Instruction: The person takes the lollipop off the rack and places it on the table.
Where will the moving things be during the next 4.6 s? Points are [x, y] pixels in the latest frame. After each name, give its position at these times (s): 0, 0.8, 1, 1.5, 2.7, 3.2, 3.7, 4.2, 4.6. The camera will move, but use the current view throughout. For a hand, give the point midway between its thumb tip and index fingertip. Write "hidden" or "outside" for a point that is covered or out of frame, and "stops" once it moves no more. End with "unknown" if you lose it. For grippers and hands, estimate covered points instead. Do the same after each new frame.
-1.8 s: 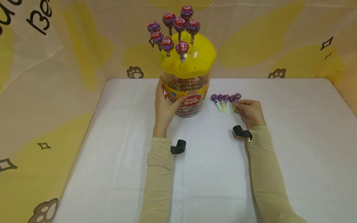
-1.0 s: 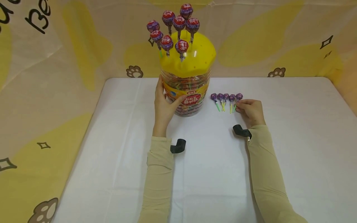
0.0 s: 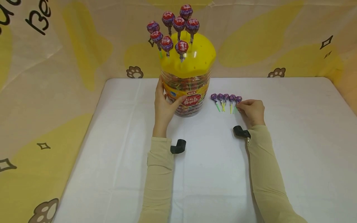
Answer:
purple lollipop with yellow stick: [192, 32] [192, 32] [192, 32] [192, 32] [192, 32] [194, 31] [196, 28] [206, 28] [213, 33]
right hand: [237, 104] [231, 87] [227, 81] [216, 57] [189, 41] [189, 39] [191, 38] [195, 37] [202, 41]

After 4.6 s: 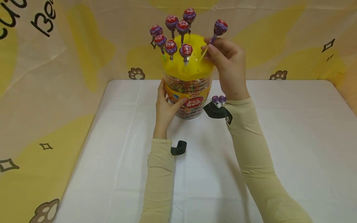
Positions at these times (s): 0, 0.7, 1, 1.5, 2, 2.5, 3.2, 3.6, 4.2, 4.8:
purple lollipop with yellow stick: [216, 35] [240, 64] [251, 73] [253, 83] [249, 92] [248, 101] [246, 106] stops
right hand: [205, 44] [230, 70] [241, 79] [245, 88] [244, 97] [244, 104] [244, 110] [243, 110] [244, 110] [246, 101]

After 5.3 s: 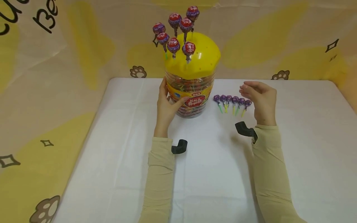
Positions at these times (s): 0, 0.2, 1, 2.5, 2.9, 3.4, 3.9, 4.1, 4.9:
purple lollipop with yellow stick: [193, 19] [193, 19] [193, 19] [192, 18] [198, 14] [230, 36] [268, 81] [271, 92] [257, 108]
right hand: [241, 84] [236, 73] [203, 33] [191, 27] [195, 22] [222, 42] [259, 86] [262, 96] [251, 112]

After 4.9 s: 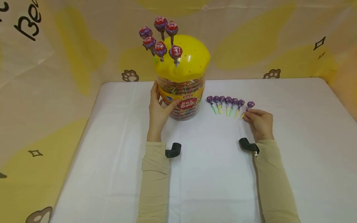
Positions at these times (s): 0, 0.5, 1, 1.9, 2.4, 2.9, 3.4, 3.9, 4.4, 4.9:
right hand: [243, 111] [244, 112] [243, 112] [246, 112] [244, 100] [228, 89] [199, 74] [182, 63] [173, 62] [171, 59]

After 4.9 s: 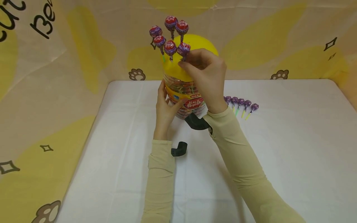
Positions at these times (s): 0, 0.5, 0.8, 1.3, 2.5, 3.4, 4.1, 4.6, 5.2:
purple lollipop with yellow stick: [184, 55] [194, 47] [198, 49] [217, 66] [264, 94] [262, 112] stops
right hand: [180, 58] [188, 50] [192, 52] [211, 66] [259, 95] [259, 112] stops

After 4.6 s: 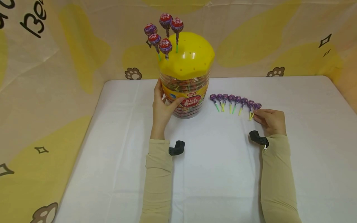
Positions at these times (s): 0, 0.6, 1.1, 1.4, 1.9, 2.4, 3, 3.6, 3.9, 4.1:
right hand: [254, 111] [256, 111] [257, 109] [256, 104] [240, 91] [221, 62] [193, 40] [176, 36] stops

